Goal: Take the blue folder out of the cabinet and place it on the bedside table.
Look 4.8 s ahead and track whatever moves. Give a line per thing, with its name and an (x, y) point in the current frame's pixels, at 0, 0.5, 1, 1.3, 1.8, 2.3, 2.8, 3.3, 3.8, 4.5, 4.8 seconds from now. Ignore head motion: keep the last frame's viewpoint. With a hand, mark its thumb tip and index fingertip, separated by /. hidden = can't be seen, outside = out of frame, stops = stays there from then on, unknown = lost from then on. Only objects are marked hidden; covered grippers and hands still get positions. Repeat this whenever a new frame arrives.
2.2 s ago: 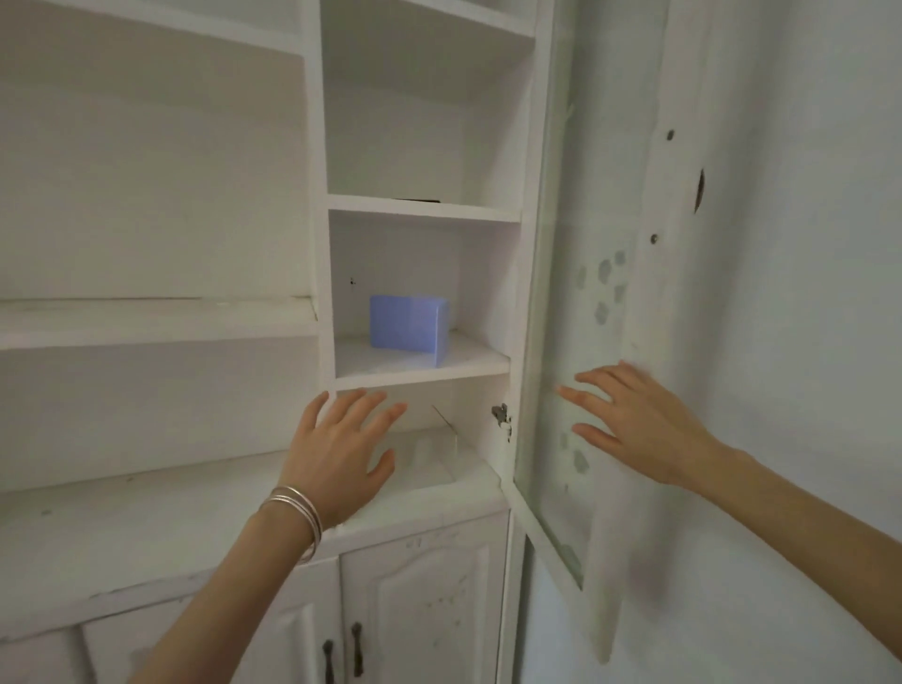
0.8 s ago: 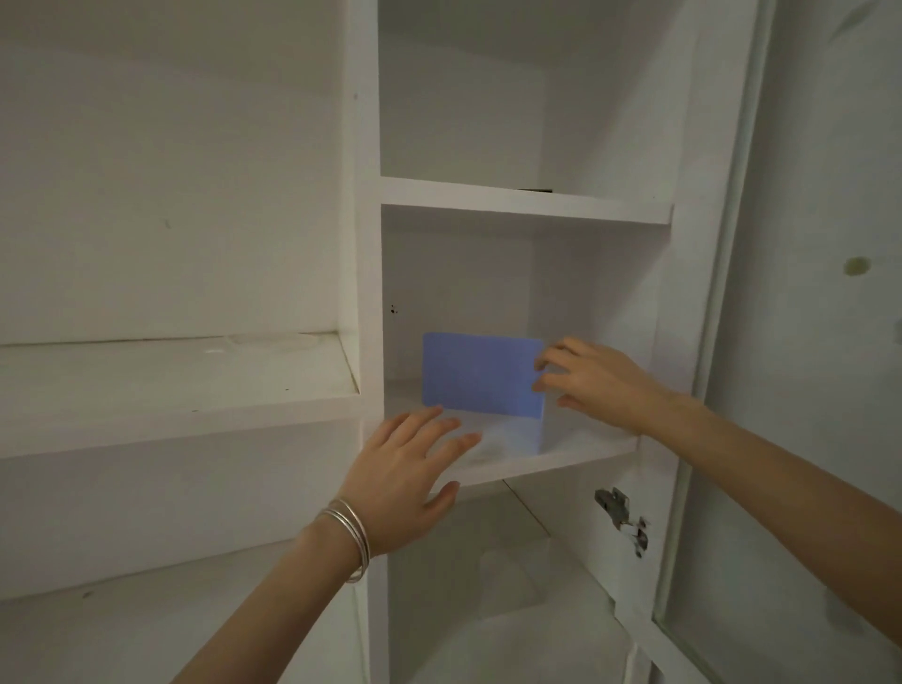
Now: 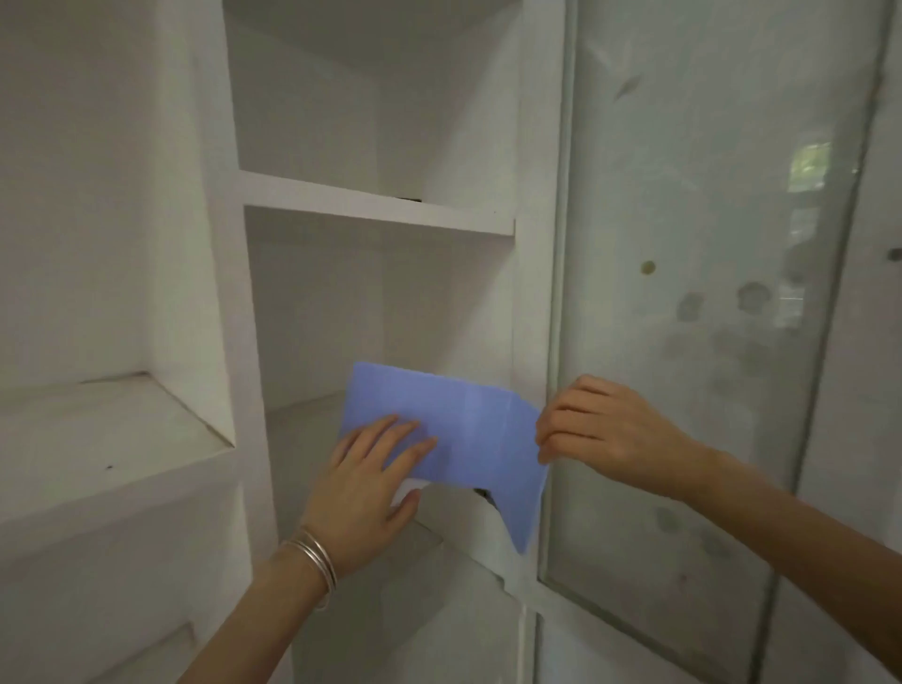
blue L-shaped folder: (458, 437) outside hidden hidden hidden hidden hidden hidden hidden hidden hidden
left hand: (412, 490)/(428, 438) outside unknown
right hand: (540, 422)/(544, 442) outside unknown

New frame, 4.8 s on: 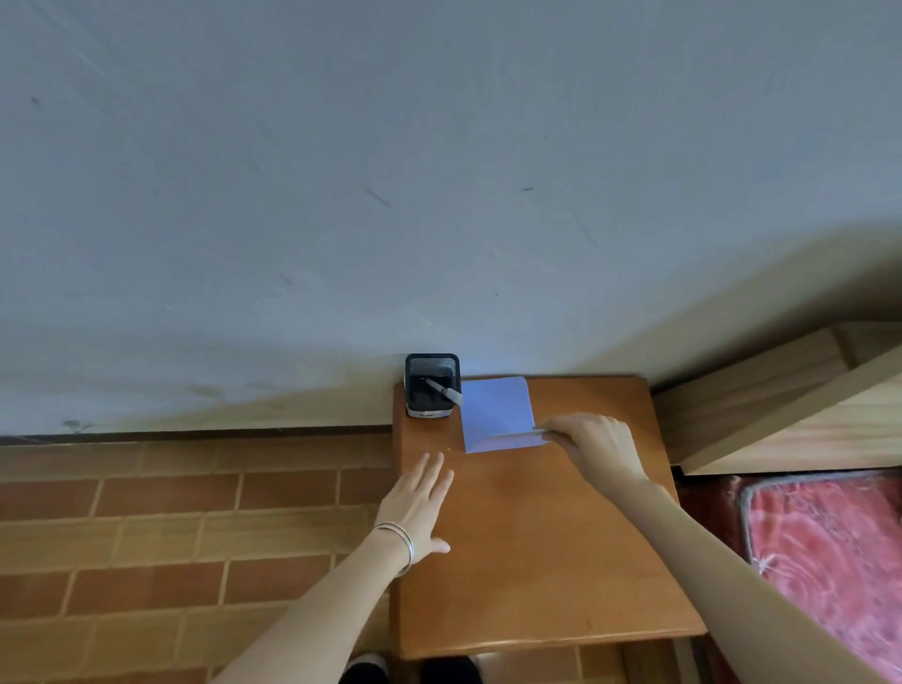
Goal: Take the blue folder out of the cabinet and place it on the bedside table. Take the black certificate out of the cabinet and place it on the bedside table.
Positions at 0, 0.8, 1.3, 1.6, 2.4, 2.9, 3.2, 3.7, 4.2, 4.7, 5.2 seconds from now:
left hand: (452, 538)/(452, 461) (445, 542)/(461, 471) (448, 539)/(454, 476) (474, 518)/(471, 466) unknown
right hand: (551, 432)/(540, 430) (535, 412)/(523, 413) (528, 420)/(518, 412) (547, 454)/(548, 384) unknown

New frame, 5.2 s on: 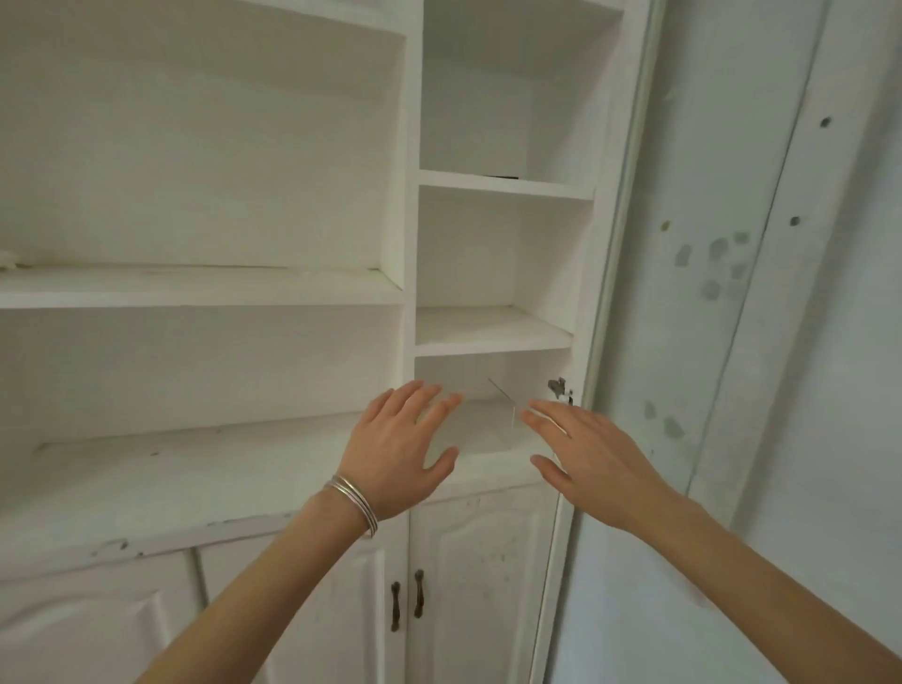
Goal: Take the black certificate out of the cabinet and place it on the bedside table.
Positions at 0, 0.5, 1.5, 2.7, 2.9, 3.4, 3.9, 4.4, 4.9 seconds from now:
black certificate with gold lettering: (503, 176) (503, 176) (489, 176) (503, 334) (541, 428) outside hidden hidden hidden
left hand: (454, 446)/(451, 401) (442, 271)/(443, 241) (443, 207)/(453, 169) (485, 341)/(494, 301) (517, 446)/(546, 391) outside unknown
right hand: (536, 462)/(530, 417) (509, 266)/(506, 236) (496, 186)/(493, 175) (526, 336)/(522, 327) (574, 434)/(575, 429) outside unknown

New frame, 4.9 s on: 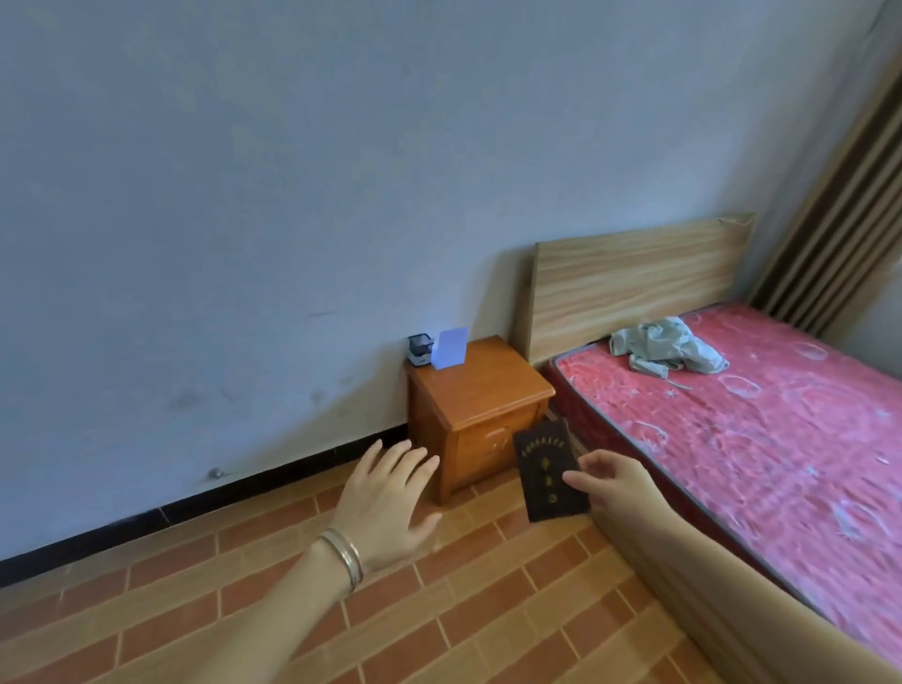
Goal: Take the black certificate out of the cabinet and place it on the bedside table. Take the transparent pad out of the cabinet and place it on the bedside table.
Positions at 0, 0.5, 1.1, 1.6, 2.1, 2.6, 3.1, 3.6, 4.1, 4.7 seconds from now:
black certificate with gold lettering: (550, 472) (550, 392) (543, 329) (505, 313) (484, 340) (475, 346) (465, 344) stops
left hand: (439, 517)/(428, 476) (482, 417)/(469, 402) (508, 359)/(494, 345) (486, 342)/(475, 333) (483, 371)/(468, 362) (480, 376)/(466, 372) (479, 377)/(466, 371) (479, 379)/(466, 371) (487, 370)/(476, 361) (592, 287)/(597, 285)
right hand: (560, 475)/(568, 474) (558, 398)/(563, 400) (551, 336)/(552, 336) (513, 319)/(514, 318) (488, 346)/(490, 343) (485, 362)/(478, 351) (472, 360)/(468, 352) (468, 360)/(464, 353) (503, 351)/(494, 338) (611, 301)/(620, 294)

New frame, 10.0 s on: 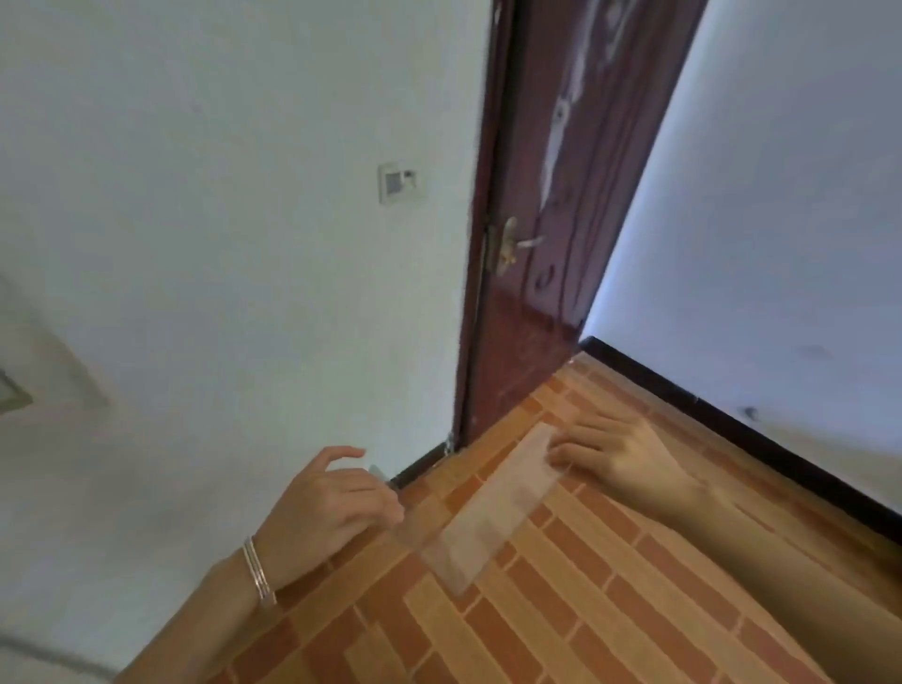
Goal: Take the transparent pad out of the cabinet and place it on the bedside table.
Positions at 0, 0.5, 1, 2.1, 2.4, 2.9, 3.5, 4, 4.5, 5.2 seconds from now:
transparent L-shaped plastic pad: (482, 515) outside outside outside outside outside outside outside outside outside
left hand: (394, 501)/(400, 517) (868, 583)/(866, 563) outside outside outside outside outside outside outside outside
right hand: (548, 458)/(551, 460) outside outside outside outside outside outside outside outside outside

